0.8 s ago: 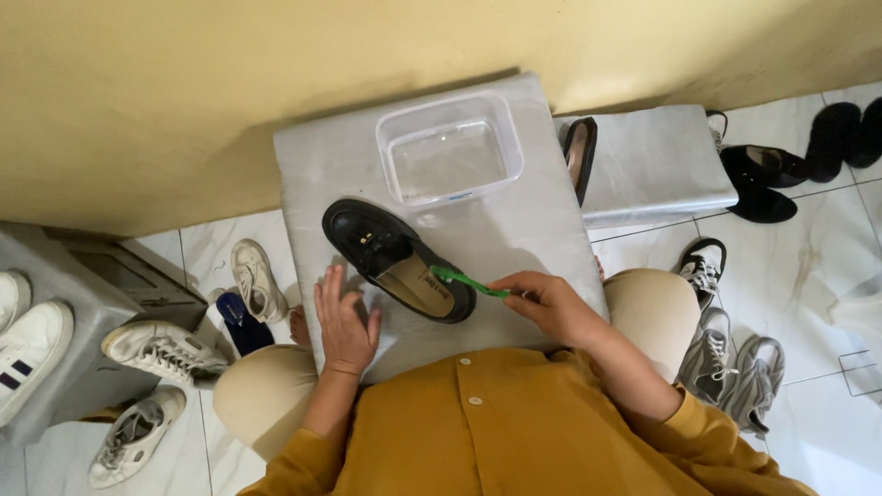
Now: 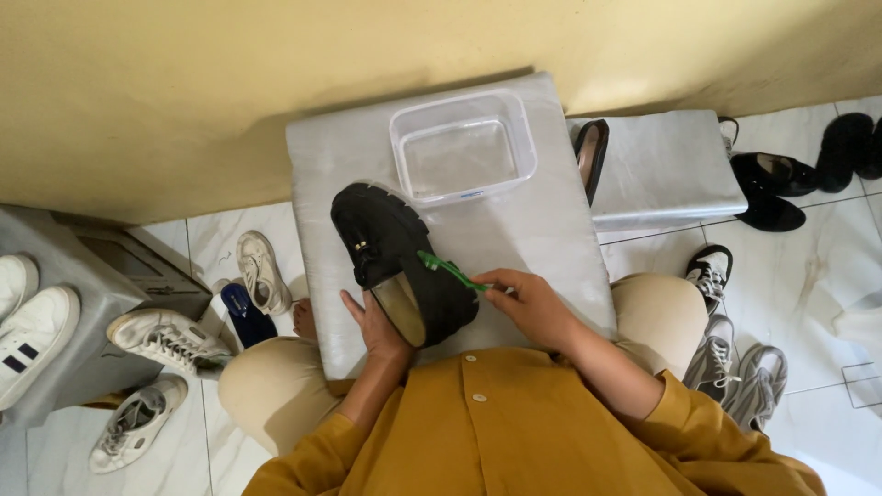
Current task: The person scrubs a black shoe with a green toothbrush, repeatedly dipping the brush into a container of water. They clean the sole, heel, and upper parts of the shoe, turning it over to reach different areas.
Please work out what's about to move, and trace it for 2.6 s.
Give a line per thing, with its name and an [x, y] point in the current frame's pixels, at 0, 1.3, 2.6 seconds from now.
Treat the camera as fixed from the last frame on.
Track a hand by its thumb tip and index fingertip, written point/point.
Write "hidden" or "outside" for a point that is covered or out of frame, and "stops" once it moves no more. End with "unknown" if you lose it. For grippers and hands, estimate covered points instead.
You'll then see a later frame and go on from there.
black loafer shoe: [401, 265] [389, 279] [390, 283]
green toothbrush: [455, 273] [443, 316] [382, 278]
left hand: [406, 304]/[386, 265] [353, 299]/[342, 266] [364, 303]/[347, 271]
right hand: [489, 292]/[473, 279] [477, 312]/[464, 309] [423, 276]/[410, 272]

